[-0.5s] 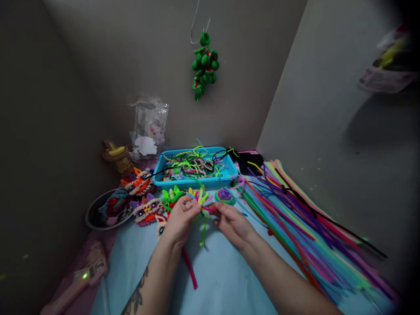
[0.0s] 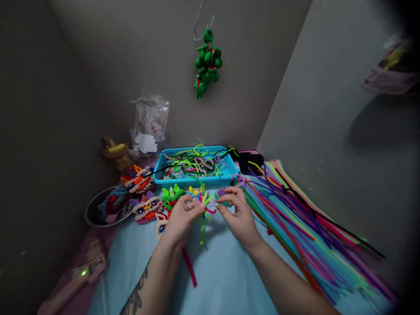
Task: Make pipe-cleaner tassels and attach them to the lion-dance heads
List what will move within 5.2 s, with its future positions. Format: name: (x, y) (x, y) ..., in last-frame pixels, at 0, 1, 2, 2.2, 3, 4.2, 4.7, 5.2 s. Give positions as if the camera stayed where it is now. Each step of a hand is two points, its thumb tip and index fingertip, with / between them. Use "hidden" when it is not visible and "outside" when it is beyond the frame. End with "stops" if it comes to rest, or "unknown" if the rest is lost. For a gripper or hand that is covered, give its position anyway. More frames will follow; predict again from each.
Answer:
multicolored pipe-cleaner tassel: (207, 203) (206, 208) (208, 203) (211, 203) (209, 198) (212, 210) stops
left hand: (207, 206)/(194, 199) (206, 209)/(191, 201) (205, 204)/(197, 197) (209, 207)/(198, 194) (212, 206)/(199, 201) (207, 204)/(204, 212) (206, 206)/(206, 215) (209, 211)/(209, 215)
right hand: (217, 205)/(218, 203) (217, 221)/(220, 220) (215, 206)/(214, 204) (220, 203)/(216, 201) (218, 201)/(217, 198) (220, 212)/(217, 210) (223, 211)/(217, 210) (222, 212)/(214, 208)

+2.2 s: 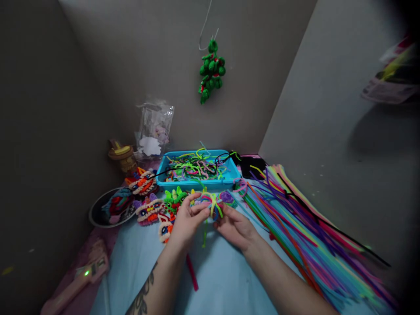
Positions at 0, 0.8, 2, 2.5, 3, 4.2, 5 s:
left hand: (211, 209)/(200, 196) (214, 209)/(201, 203) (209, 206)/(206, 214) (208, 208)/(208, 217) (211, 213)/(211, 217) (211, 207)/(206, 197) (215, 213)/(206, 209)
right hand: (222, 205)/(218, 204) (220, 204)/(219, 201) (222, 215)/(219, 213) (225, 214)/(219, 213) (224, 214)/(216, 210) (222, 206)/(217, 206) (223, 207)/(221, 208)

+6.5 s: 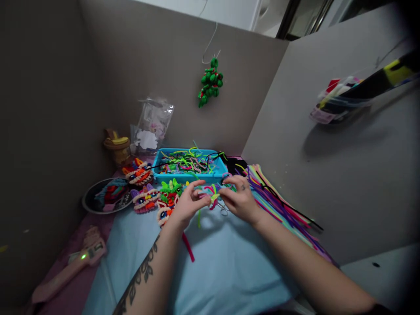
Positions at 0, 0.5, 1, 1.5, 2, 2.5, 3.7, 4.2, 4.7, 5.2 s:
multicolored pipe-cleaner tassel: (212, 195) (172, 176) (157, 176) (162, 175) (165, 185) (155, 257) (162, 246) (173, 242) (176, 238) (176, 237)
orange and cream lion-dance head with pink stem: (167, 214) (167, 214) (167, 214) (167, 214) (167, 214) (167, 214) (181, 205) stops
left hand: (212, 198)/(205, 184) (170, 176)/(166, 174) (148, 174)/(149, 174) (155, 174)/(152, 174) (160, 188)/(153, 177) (158, 258)/(148, 248) (167, 253)/(157, 250) (176, 248)/(168, 245) (173, 244)/(172, 242) (174, 243)/(171, 244)
right hand: (222, 195)/(218, 194) (204, 221)/(202, 218) (209, 215)/(205, 218) (217, 229)/(213, 229) (199, 243)/(190, 245) (188, 245)/(185, 250) (187, 231)/(182, 236) stops

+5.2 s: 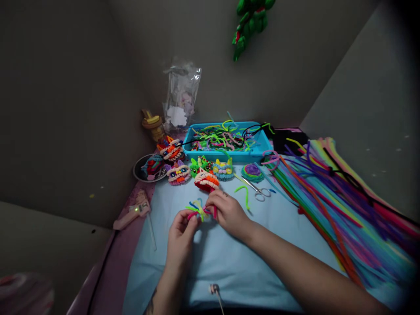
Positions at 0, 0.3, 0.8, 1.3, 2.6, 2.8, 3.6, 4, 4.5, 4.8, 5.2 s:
multicolored pipe-cleaner tassel: (198, 211) (200, 211) (203, 209) (203, 206) (197, 215) (197, 215) (200, 212) (202, 210) (203, 208) stops
left hand: (195, 216)/(194, 215) (198, 215)/(197, 215) (201, 214)/(201, 213) (201, 211)/(200, 210) (203, 224)/(200, 219) (203, 223)/(200, 220) (206, 215)/(204, 216) (208, 212)/(208, 210) (207, 211)/(210, 213) (207, 215)/(214, 213) (212, 214)/(214, 214)
right hand: (210, 205)/(206, 210) (212, 205)/(207, 210) (214, 203)/(209, 207) (219, 204)/(211, 206) (208, 214)/(204, 217) (207, 215)/(203, 217) (210, 213)/(204, 216) (211, 212)/(207, 214) (211, 211)/(209, 213) (215, 212)/(215, 217) (214, 213)/(214, 218)

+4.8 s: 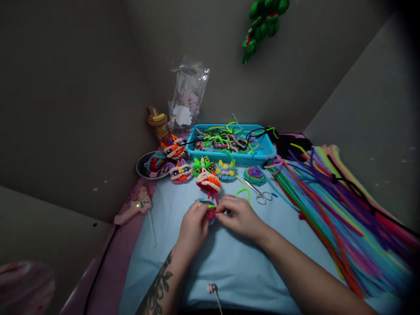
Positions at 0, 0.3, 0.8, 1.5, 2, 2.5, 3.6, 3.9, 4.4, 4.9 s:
right hand: (217, 212)/(217, 217) (216, 213)/(216, 218) (216, 215)/(214, 220) (213, 214)/(212, 213) (213, 214)/(212, 214) (210, 217)/(213, 217) (214, 214)/(212, 213) (213, 212)/(209, 210) (215, 212)/(207, 201) (215, 210)/(210, 211)

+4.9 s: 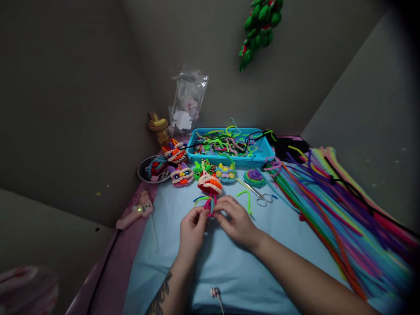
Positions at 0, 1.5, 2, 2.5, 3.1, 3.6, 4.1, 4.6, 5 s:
multicolored pipe-cleaner tassel: (207, 205) (208, 206) (210, 210) (211, 212) (209, 210) (209, 210) (205, 211) (206, 210) (203, 179)
orange and cream lion-dance head with pink stem: (210, 184) (210, 184) (209, 183) (210, 183) (210, 183) (210, 183) (208, 185) (211, 177) (201, 147)
left hand: (209, 209)/(210, 217) (207, 214)/(207, 214) (201, 203)/(194, 194) (209, 205)/(208, 198) (215, 208)/(209, 200) (216, 207)/(207, 201) (212, 208)/(206, 203) (211, 209)/(205, 201) (204, 182)/(201, 174)
right hand: (217, 213)/(212, 213) (217, 214)/(214, 219) (224, 202)/(220, 201) (222, 206)/(212, 199) (215, 207)/(211, 205) (226, 195)/(220, 191) (211, 169)/(207, 164) (208, 156)/(207, 148) (192, 107)/(184, 92)

